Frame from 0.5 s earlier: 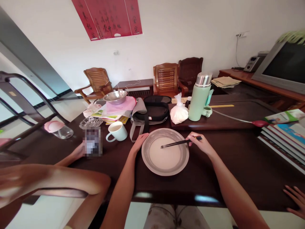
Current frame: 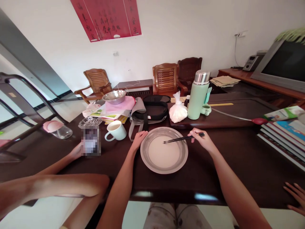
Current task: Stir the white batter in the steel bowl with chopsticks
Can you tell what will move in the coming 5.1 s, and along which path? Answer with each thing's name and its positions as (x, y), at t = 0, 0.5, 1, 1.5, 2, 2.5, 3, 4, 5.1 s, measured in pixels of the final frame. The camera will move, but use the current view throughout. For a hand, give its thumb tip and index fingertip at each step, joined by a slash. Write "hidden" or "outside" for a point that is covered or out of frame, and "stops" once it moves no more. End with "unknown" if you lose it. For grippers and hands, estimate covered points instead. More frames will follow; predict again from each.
pair of black chopsticks: (184, 138) (183, 140) (180, 140) (187, 139) (182, 144) (179, 140) (185, 143) (183, 139) (184, 141)
left hand: (148, 132)/(143, 138) (148, 134)/(152, 132) (148, 134)/(153, 134) stops

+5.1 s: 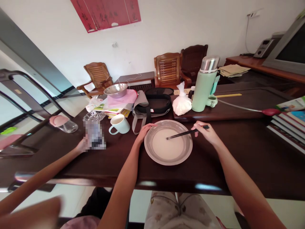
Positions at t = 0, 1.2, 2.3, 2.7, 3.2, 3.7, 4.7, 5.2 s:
pair of black chopsticks: (187, 133) (184, 137) (184, 137) (181, 137) (186, 133) (186, 137) (188, 136) (182, 137)

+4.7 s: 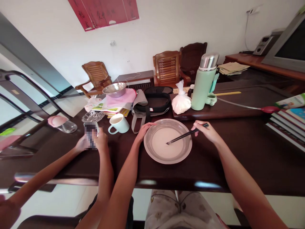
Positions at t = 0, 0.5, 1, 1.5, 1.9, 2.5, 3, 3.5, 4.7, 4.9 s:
pair of black chopsticks: (187, 134) (181, 136) (187, 133) (183, 137) (182, 136) (188, 136) (182, 136) (186, 132) (188, 136) (186, 130)

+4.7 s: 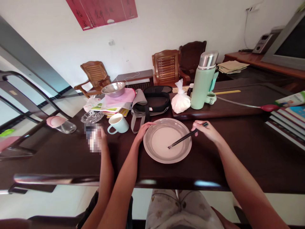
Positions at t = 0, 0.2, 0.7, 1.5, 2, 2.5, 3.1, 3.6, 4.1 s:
pair of black chopsticks: (188, 135) (186, 129) (192, 131) (190, 129) (190, 133) (184, 134) (189, 129) (190, 133) (184, 133)
left hand: (150, 125)/(155, 125) (150, 126)/(155, 125) (140, 124)/(146, 123) (117, 129)/(126, 124) (119, 126)/(126, 122) (106, 128)/(111, 121) (152, 125)/(156, 125) stops

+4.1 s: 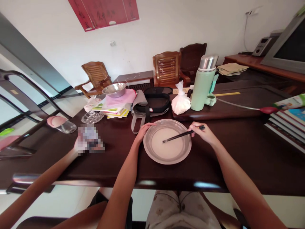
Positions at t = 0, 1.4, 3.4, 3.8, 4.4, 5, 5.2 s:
pair of black chopsticks: (183, 134) (189, 136) (183, 133) (185, 132) (184, 136) (190, 133) (182, 133)

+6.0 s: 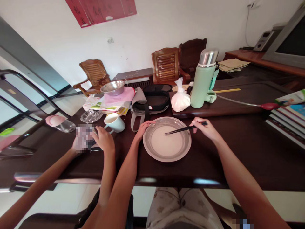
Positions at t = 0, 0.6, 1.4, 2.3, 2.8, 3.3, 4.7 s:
pair of black chopsticks: (186, 128) (182, 133) (182, 130) (190, 130) (184, 134) (183, 130) (182, 135)
left hand: (107, 128)/(117, 121) (111, 127)/(120, 123) (114, 128)/(121, 125) unknown

